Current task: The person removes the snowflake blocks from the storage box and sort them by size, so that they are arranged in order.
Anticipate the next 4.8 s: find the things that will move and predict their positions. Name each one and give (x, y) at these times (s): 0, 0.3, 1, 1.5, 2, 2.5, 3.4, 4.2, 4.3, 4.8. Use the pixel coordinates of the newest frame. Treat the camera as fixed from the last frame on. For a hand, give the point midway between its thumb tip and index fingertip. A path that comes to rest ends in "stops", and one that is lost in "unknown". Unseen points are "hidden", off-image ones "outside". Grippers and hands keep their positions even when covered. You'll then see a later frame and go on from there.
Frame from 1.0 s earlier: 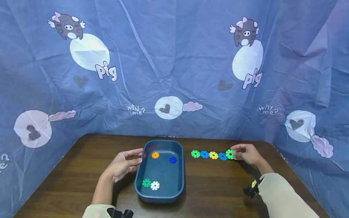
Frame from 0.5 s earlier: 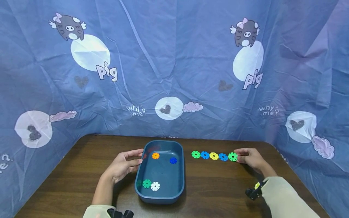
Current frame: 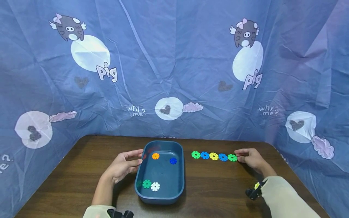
dark blue snowflake block: (173, 161) (173, 161) (173, 161) (173, 161) hidden hidden hidden (162, 167) stops
orange snowflake block: (155, 156) (155, 156) (155, 156) (155, 156) (155, 156) (155, 156) (155, 161) (155, 166) stops
right hand: (232, 154) (231, 154) (212, 142) (183, 141) (160, 154) (155, 163) (153, 163) (159, 165) stops

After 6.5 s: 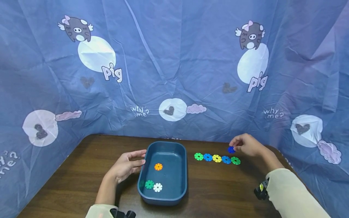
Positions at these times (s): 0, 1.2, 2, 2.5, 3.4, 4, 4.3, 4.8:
dark blue snowflake block: (232, 150) (246, 162) stops
right hand: (227, 146) (243, 158) (243, 156) (229, 144) (185, 142) (168, 153) (163, 161) (157, 165)

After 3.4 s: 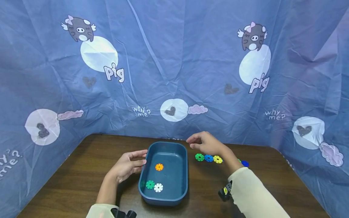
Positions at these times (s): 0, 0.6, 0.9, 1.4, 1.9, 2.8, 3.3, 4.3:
orange snowflake block: (159, 167) (159, 167) (159, 167) (159, 167) (159, 168) (159, 168) (171, 157) (226, 146)
right hand: (186, 142) (169, 153) (164, 161) (158, 165) (158, 166) (159, 164) (171, 153) (221, 143)

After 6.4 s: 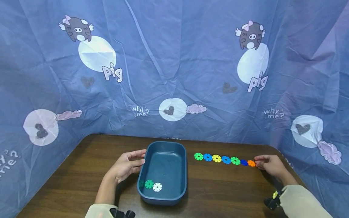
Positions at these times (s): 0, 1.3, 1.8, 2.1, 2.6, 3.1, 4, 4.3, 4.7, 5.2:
right hand: (251, 159) (215, 147) (194, 151) (181, 158) (165, 174) (160, 182) (156, 185) (157, 184) (157, 183) (158, 180)

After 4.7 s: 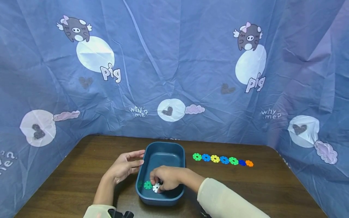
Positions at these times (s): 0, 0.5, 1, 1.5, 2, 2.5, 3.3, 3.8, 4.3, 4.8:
white snowflake block: (156, 188) (159, 185) (161, 175) (173, 161) (193, 153) (217, 150) (251, 157) (259, 163) stops
right hand: (155, 184) (157, 181) (160, 169) (171, 155) (190, 149) (214, 147) (247, 154) (256, 160) stops

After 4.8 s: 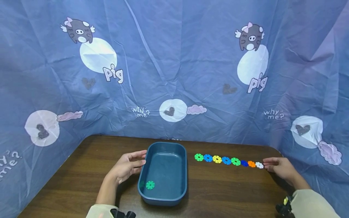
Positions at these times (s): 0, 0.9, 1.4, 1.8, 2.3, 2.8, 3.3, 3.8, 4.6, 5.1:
right hand: (259, 162) (230, 147) (207, 146) (190, 149) (175, 154) (160, 163) (151, 175) (149, 180) (152, 181) (153, 181)

